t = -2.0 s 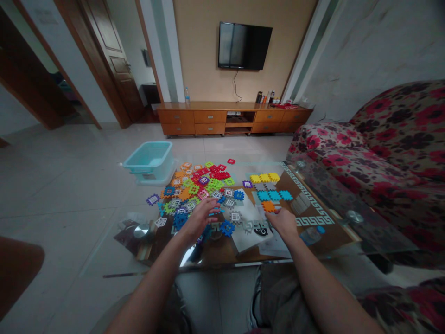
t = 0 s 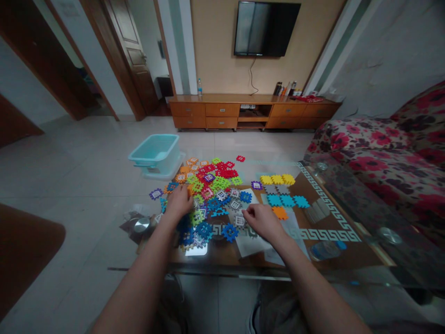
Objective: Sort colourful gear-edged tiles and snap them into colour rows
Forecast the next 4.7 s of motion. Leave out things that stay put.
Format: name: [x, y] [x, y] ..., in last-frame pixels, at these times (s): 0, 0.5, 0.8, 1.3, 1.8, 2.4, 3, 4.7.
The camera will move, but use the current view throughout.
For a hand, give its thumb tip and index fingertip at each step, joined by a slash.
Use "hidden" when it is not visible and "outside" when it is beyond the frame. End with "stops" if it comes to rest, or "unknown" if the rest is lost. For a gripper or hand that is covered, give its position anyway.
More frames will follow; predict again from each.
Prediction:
orange gear-edged tile: [190, 192] [190, 192] [196, 190] [226, 218] stops
left hand: [192, 195]/[189, 187] [187, 195]/[188, 186] [197, 192]/[197, 190] [212, 215]/[214, 206] [200, 215]/[188, 195] [196, 203]/[192, 193] [195, 190]/[196, 188] [200, 193]/[200, 191]
right hand: [244, 211]/[248, 219] [244, 212]/[248, 220] [238, 212]/[238, 216] [227, 219]/[230, 220] stops

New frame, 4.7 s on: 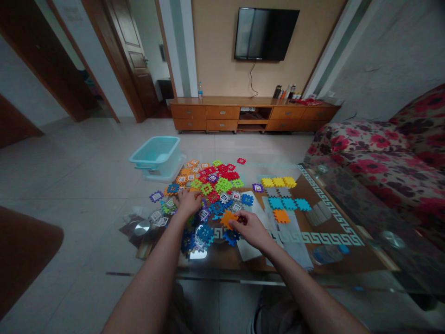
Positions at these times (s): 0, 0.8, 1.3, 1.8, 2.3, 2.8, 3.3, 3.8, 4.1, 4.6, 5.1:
orange gear-edged tile: [228, 219] [229, 219] [227, 219] [229, 220] [230, 218] [231, 210] [230, 216] [228, 220] [226, 220] [227, 224] [226, 225]
orange gear-edged tile: hidden [187, 187] [191, 192] [212, 195] [195, 193] [212, 211] [226, 218] [226, 222] [225, 221] [225, 225] [224, 226]
left hand: [201, 195]/[200, 194] [185, 191]/[190, 186] [193, 194]/[194, 195] [212, 195]/[209, 193] [197, 193]/[196, 195] [210, 208]/[211, 211] [226, 212]/[228, 214] [227, 214]/[229, 216] stops
right hand: [230, 221]/[232, 222] [231, 221]/[233, 222] [230, 221]/[231, 221] [230, 221]/[231, 221] [231, 219]/[234, 222] [234, 210]/[233, 210] [234, 211]/[233, 206] [230, 217]/[227, 214] [225, 232]/[224, 209] [227, 233]/[224, 213] [225, 234]/[223, 214]

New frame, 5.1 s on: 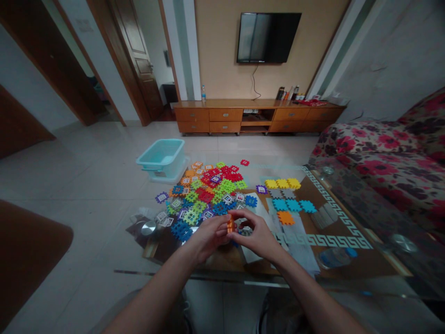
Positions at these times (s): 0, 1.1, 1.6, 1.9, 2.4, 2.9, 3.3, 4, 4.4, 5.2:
orange gear-edged tile: [231, 225] [231, 226] [231, 226] [231, 226] [232, 226] [232, 226] [231, 225] [226, 212] stops
orange gear-edged tile: [229, 226] [228, 227] [229, 227] [229, 227] [230, 227] [230, 227] [229, 226] [225, 212] stops
left hand: [231, 215]/[233, 220] [230, 216]/[234, 218] [230, 217]/[233, 219] [232, 215]/[233, 219] [231, 217]/[233, 218] [232, 216]/[229, 218] [231, 214]/[230, 217] [228, 208]/[219, 204] stops
right hand: [230, 234]/[228, 214] [232, 237]/[229, 217] [234, 236]/[229, 217] [234, 236]/[230, 218] [235, 236]/[230, 218] [232, 237]/[230, 217] [231, 238]/[230, 212] [227, 225]/[228, 221] stops

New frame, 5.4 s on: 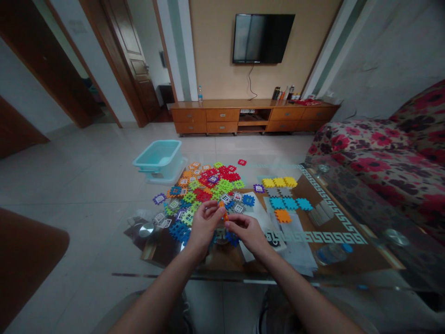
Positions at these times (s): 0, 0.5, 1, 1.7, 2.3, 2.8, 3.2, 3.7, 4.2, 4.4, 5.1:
orange gear-edged tile: [223, 211] [234, 208] [302, 206] [300, 217] stops
orange gear-edged tile: [222, 211] [233, 209] [301, 207] [300, 218] stops
left hand: [225, 208]/[217, 204] [225, 205]/[220, 203] [217, 203]/[215, 203] stops
right hand: [224, 223]/[225, 220] [235, 217]/[237, 216] [301, 214]/[306, 217] [296, 223]/[304, 226] [296, 223]/[305, 225] [296, 223]/[306, 225] [296, 223]/[306, 225] stops

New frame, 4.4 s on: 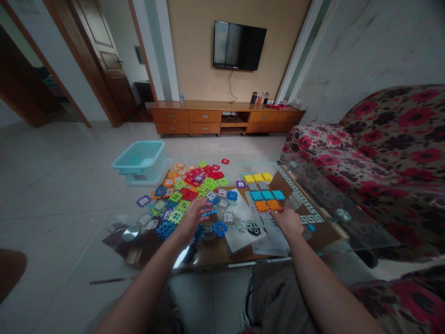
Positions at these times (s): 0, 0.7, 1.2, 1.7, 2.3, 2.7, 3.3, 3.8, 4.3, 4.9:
left hand: [205, 199]/[208, 201] [205, 199]/[208, 201] [205, 199]/[208, 201] [205, 199]/[208, 202] [206, 200]/[209, 202] [206, 200]/[209, 202] [208, 206]/[205, 206] [199, 205]/[195, 199] [172, 196]/[162, 191] [171, 198]/[163, 192]
right hand: [271, 211]/[279, 213] [271, 210]/[278, 212] [271, 211]/[279, 212] [271, 210]/[279, 212] [271, 211]/[279, 211] [271, 211]/[279, 211] [268, 210]/[267, 206] [234, 210]/[230, 206] [226, 211]/[222, 207] [226, 210]/[222, 207]

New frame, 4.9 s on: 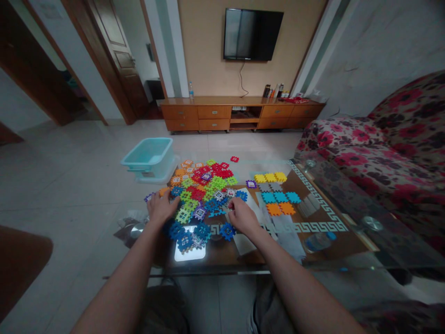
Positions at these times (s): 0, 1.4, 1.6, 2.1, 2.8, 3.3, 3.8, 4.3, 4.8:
orange gear-edged tile: [164, 192] [166, 189] [169, 188] [201, 200] [219, 204] [224, 201] [223, 204] [224, 203] [226, 201]
left hand: [178, 196]/[170, 190] [168, 191]/[167, 187] [167, 189]/[166, 184] [200, 201]/[196, 196] [205, 199]/[204, 196] [207, 197]/[203, 192] [207, 194]/[205, 190] [208, 195]/[207, 191] [209, 190]/[206, 193]
right hand: [235, 212]/[230, 209] [233, 210]/[230, 209] [233, 210]/[230, 207] [224, 206]/[222, 204] [223, 204]/[222, 204] [229, 202]/[227, 203] stops

